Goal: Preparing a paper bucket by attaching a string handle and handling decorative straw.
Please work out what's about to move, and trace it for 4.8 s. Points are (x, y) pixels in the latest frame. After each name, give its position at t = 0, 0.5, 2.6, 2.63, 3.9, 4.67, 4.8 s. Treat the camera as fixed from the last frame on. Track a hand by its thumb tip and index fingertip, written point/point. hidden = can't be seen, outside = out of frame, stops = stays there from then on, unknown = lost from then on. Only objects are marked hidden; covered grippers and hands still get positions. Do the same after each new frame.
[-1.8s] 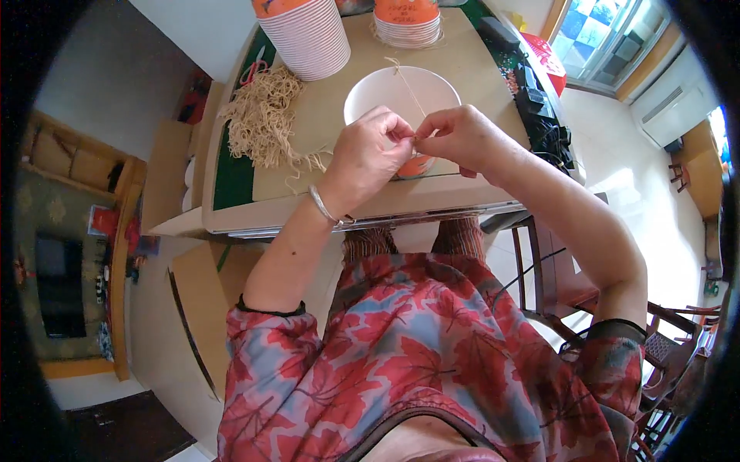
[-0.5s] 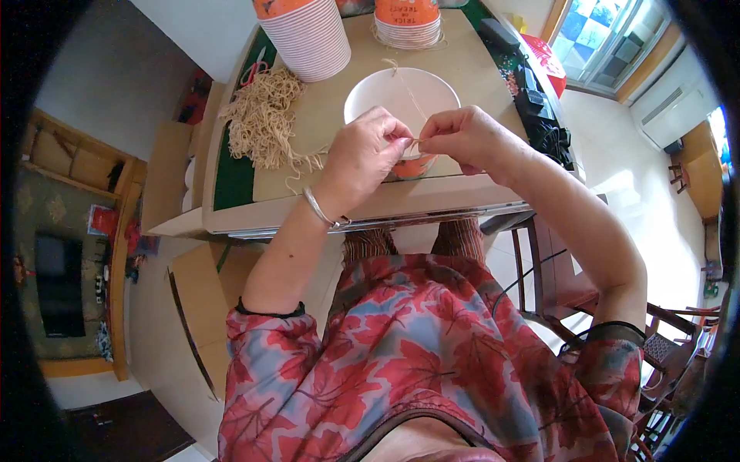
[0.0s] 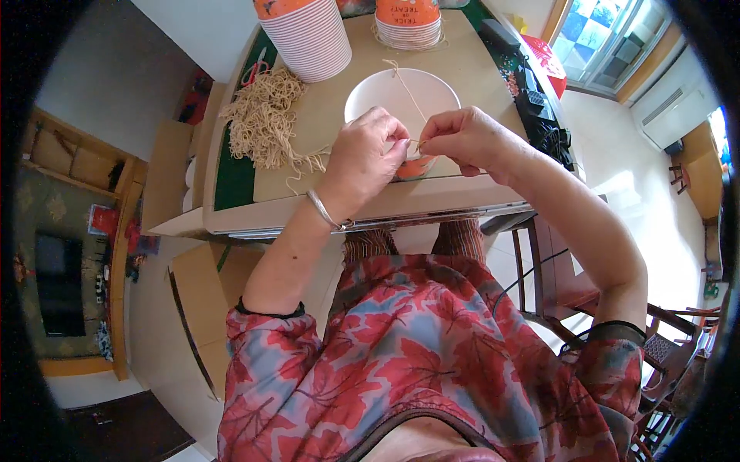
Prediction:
left hand: (404, 142)/(401, 140) (403, 148)/(400, 147) (411, 151)/(409, 143) (410, 150)/(408, 143) (410, 148)/(412, 142) (411, 155)/(412, 148) (412, 155)/(412, 149)

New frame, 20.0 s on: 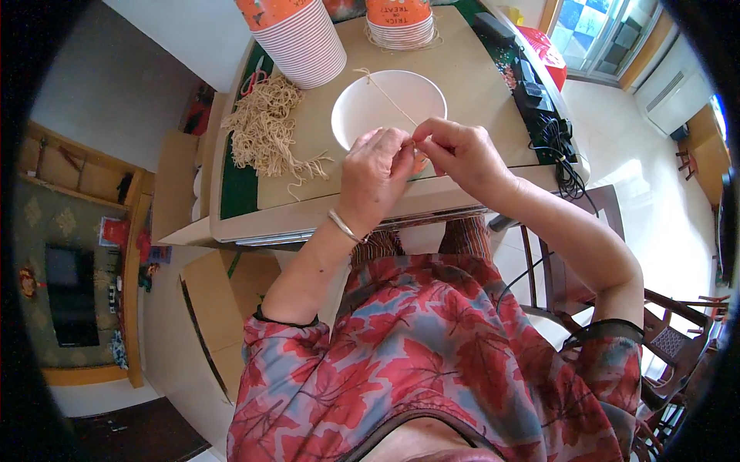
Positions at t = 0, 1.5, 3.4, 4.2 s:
beige string handle: (401, 110) (402, 109) (417, 99) (397, 93)
right hand: (422, 144)/(418, 142) (425, 148)/(424, 140) (442, 154)/(442, 147) (446, 127)/(429, 128)

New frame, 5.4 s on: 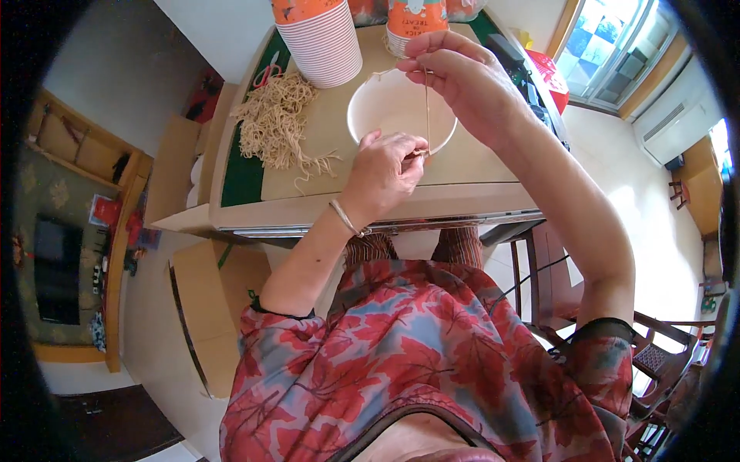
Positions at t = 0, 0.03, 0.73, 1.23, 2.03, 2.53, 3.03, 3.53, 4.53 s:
orange paper bucket with white interior: (402, 115) (403, 115) (412, 121) (416, 122) (421, 125) (417, 122) stops
beige string handle: (427, 95) (427, 94) (441, 104) (435, 102) (436, 108) (432, 118) (433, 120) (416, 121) (417, 115)
left hand: (419, 159)/(423, 149) (419, 159)/(423, 149) (437, 159)/(434, 158) (437, 160)/(431, 156) (437, 128)/(440, 137) (436, 125)/(439, 134) (437, 124)/(439, 132) (432, 128)/(429, 129) (437, 131)/(437, 125)
right hand: (422, 53)/(413, 48) (422, 52)/(413, 47) (425, 51)/(416, 46) (418, 61)/(408, 57) (432, 77)/(423, 67) (430, 163)/(437, 143) (428, 160)/(430, 144) (448, 156)/(448, 158) (454, 162)/(460, 143)

